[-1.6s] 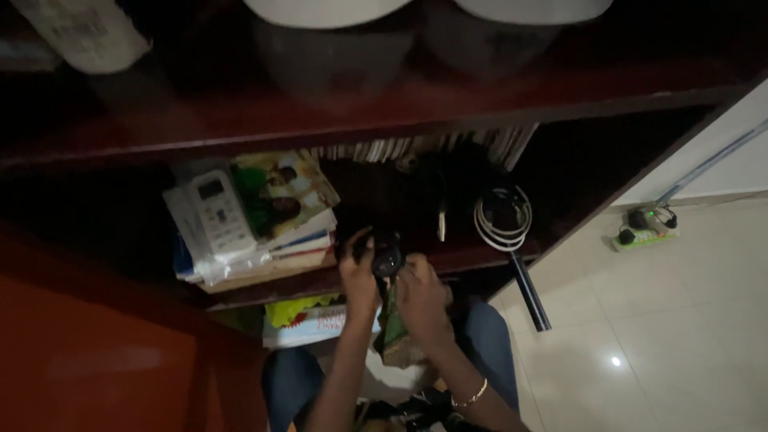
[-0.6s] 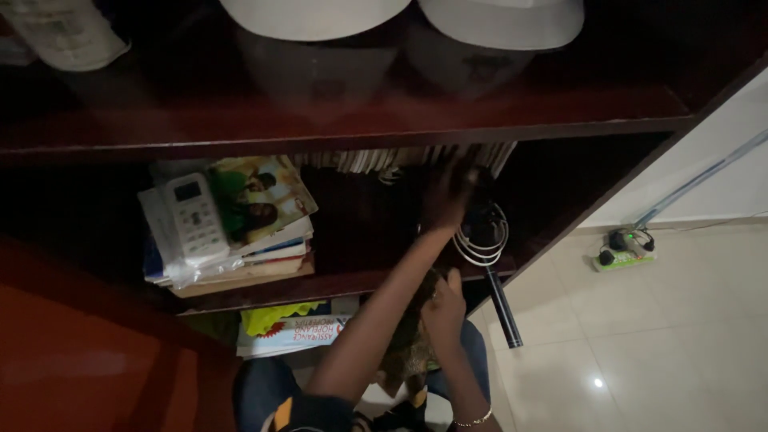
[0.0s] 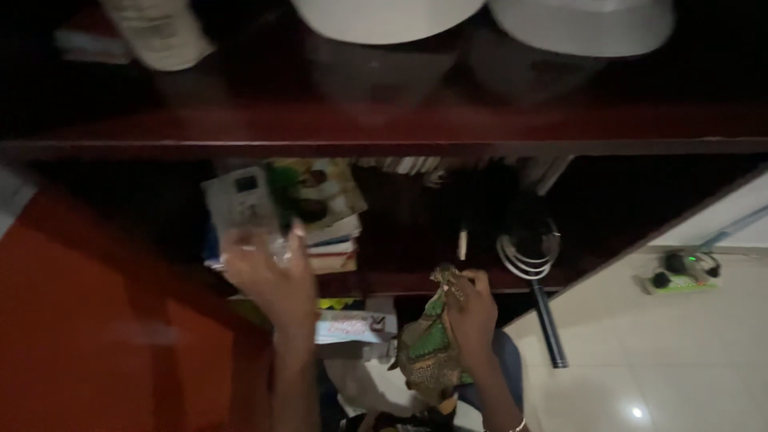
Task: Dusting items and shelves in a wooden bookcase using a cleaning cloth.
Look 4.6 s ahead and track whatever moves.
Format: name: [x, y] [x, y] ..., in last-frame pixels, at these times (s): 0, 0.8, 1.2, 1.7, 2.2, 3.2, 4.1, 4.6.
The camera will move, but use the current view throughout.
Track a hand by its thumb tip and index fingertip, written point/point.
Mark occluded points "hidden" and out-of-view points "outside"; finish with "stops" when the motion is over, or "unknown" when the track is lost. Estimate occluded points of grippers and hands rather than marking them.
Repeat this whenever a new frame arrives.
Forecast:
green and brown patterned cloth: [430, 342] [437, 336] [431, 345] [439, 327] [449, 314] [415, 296] [441, 310] [434, 315]
white remote control in clear plastic bag: [252, 209] [389, 264] [412, 267] [468, 218] [493, 207] stops
left hand: [297, 229]/[267, 229] [407, 287]/[362, 260] [412, 277]/[411, 269] [465, 233]/[460, 234] [491, 225]/[490, 224] [392, 286]/[390, 264] [385, 281]/[372, 259] [382, 280]/[362, 257]
right hand: [451, 289]/[453, 274] [460, 293]/[461, 281] [446, 265]/[447, 249] [488, 276]/[505, 264] [406, 272]/[412, 262] [433, 270]/[427, 289] [475, 266]/[475, 275] [463, 278]/[467, 272]

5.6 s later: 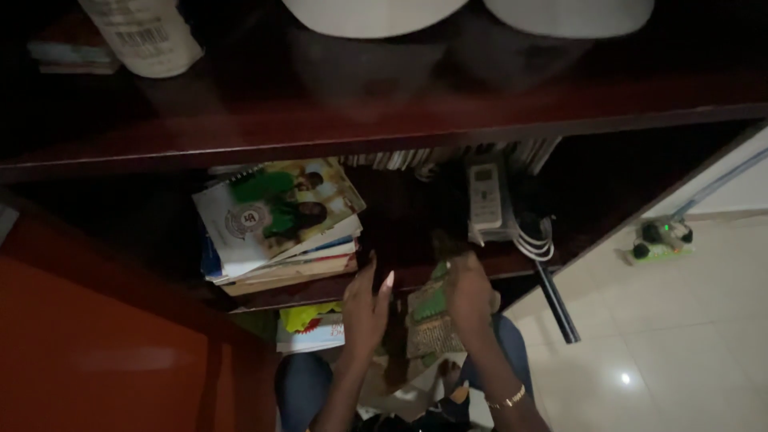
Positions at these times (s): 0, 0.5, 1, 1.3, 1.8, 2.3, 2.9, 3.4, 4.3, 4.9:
green and brown patterned cloth: [432, 314] [405, 325] [359, 323] [371, 331] [439, 299] [466, 295] [450, 305] [452, 319] [466, 307] [373, 277]
left hand: [386, 284]/[376, 258] [377, 288]/[369, 267] [254, 308]/[259, 295] [302, 308]/[298, 297] [379, 286]/[369, 266] [440, 289]/[425, 260] [427, 275]/[413, 252] [429, 295]/[430, 268] [437, 309]/[435, 301] [394, 326]/[387, 316]
right hand: [454, 272]/[457, 266] [412, 299]/[393, 284] [281, 318]/[274, 303] [326, 309]/[314, 295] [383, 258]/[387, 261] [490, 260]/[497, 247] [455, 271]/[464, 257] [442, 267]/[440, 248] [503, 264]/[514, 246] [366, 296]/[375, 273]

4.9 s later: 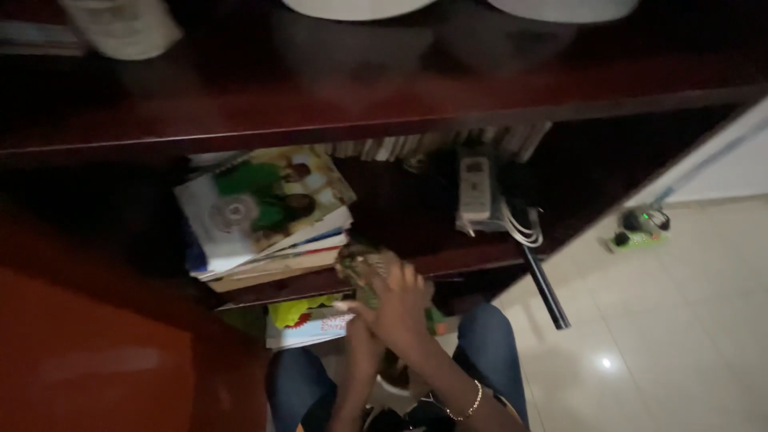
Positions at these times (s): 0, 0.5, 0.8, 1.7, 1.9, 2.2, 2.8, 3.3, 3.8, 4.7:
green and brown patterned cloth: [366, 274] [443, 302] [447, 287] [457, 302] [453, 304] [478, 306] [453, 301] [459, 284] [419, 316] [347, 317]
left hand: [387, 322]/[380, 312] [387, 289]/[382, 259] [389, 302]/[367, 261] [425, 325]/[403, 259] [431, 310]/[425, 254] [443, 311]/[431, 249] [398, 305]/[377, 259] [400, 314]/[368, 248] [388, 319]/[363, 264] [246, 309]/[244, 305]
right hand: [359, 293]/[367, 270] [411, 252]/[414, 255] [384, 259]/[385, 249] [464, 247]/[469, 263] [465, 254]/[469, 265] [501, 246]/[510, 235] [395, 280]/[391, 265] [403, 244]/[405, 242] [402, 278]/[404, 267] [270, 316]/[268, 304]

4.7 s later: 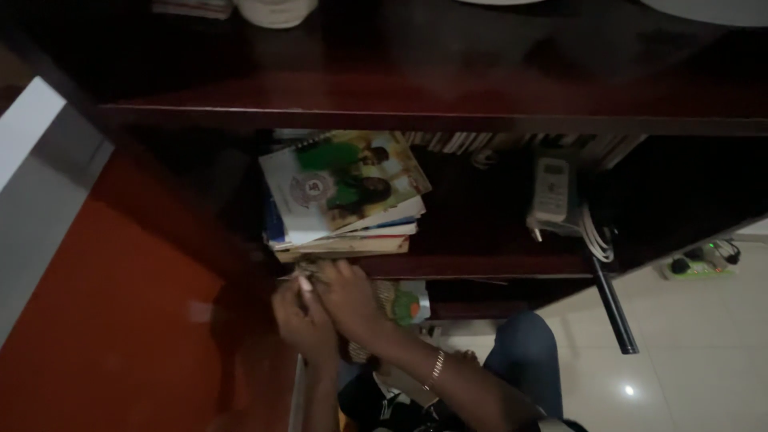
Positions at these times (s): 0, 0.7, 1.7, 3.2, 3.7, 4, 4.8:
green and brown patterned cloth: [394, 306] [470, 312] [510, 312] [495, 321] [492, 319] [487, 322] [457, 328]
left hand: [304, 282]/[301, 277] [449, 283]/[427, 256] [483, 295]/[471, 248] [472, 299]/[464, 236] [462, 296]/[447, 237] [435, 290]/[435, 245] [425, 307]/[424, 257]
right hand: [321, 293]/[320, 280] [454, 272]/[459, 264] [523, 272]/[526, 264] [507, 288]/[512, 277] [530, 267]/[537, 258] [462, 275]/[460, 261] [441, 268]/[441, 262]

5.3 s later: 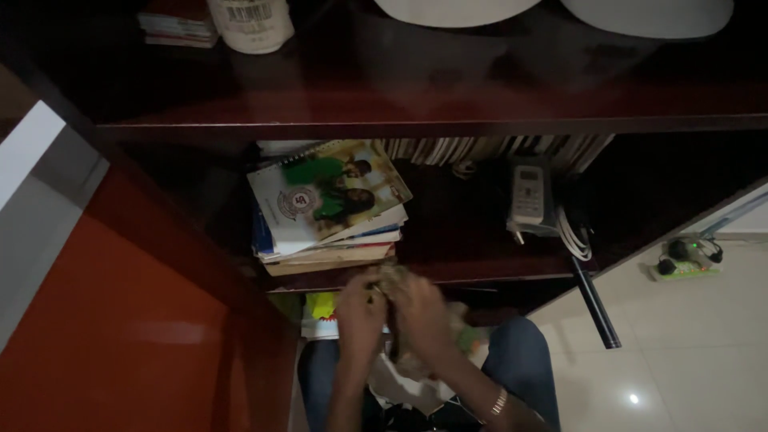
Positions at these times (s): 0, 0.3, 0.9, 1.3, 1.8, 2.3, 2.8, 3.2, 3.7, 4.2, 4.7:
green and brown patterned cloth: [432, 330] [391, 318] [471, 312] [471, 307] [482, 317] [497, 322] [497, 323] [472, 299] [461, 316] [386, 313] [441, 321]
left hand: [379, 293]/[374, 277] [306, 278]/[302, 276] [424, 285]/[405, 259] [439, 274]/[419, 252] [474, 273]/[459, 252] [486, 265]/[463, 247] [484, 271]/[466, 248] [437, 260]/[410, 230] [403, 277]/[397, 262] [286, 284]/[288, 275] [425, 291]/[419, 268]
right hand: [401, 306]/[402, 294] [330, 301]/[324, 287] [427, 266]/[432, 268] [486, 268]/[491, 261] [480, 275]/[480, 263] [478, 284]/[475, 266] [512, 285]/[514, 273] [423, 252]/[425, 244] [468, 267]/[470, 262] [313, 304]/[310, 291] [446, 260]/[450, 271]

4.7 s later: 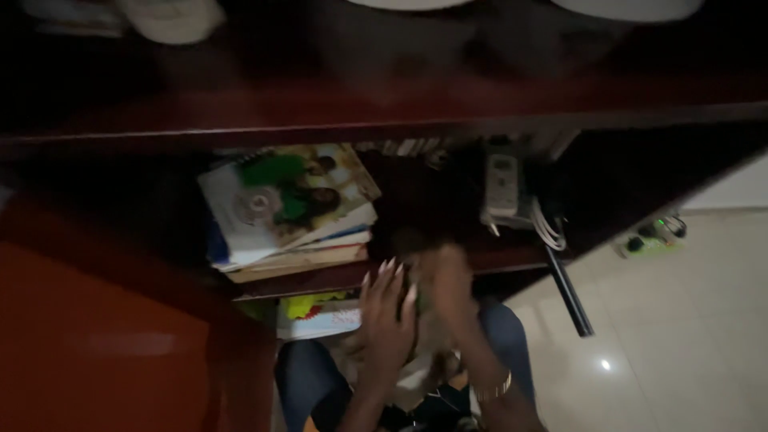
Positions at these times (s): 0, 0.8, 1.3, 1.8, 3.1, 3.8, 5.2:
green and brown patterned cloth: [426, 318] [499, 291] [473, 308] [427, 309] [503, 288] [567, 190] [572, 239]
left hand: [408, 291]/[401, 268] [475, 280]/[468, 240] [450, 274]/[441, 249] [380, 256]/[373, 238] [485, 270]/[485, 261] [482, 200]/[493, 45] [476, 226]/[462, 83]
right hand: [430, 256]/[433, 267] [521, 267]/[535, 247] [489, 278]/[491, 261] [393, 262]/[392, 247] [508, 315]/[524, 261] [523, 113]/[554, 77] [600, 194]/[610, 159]

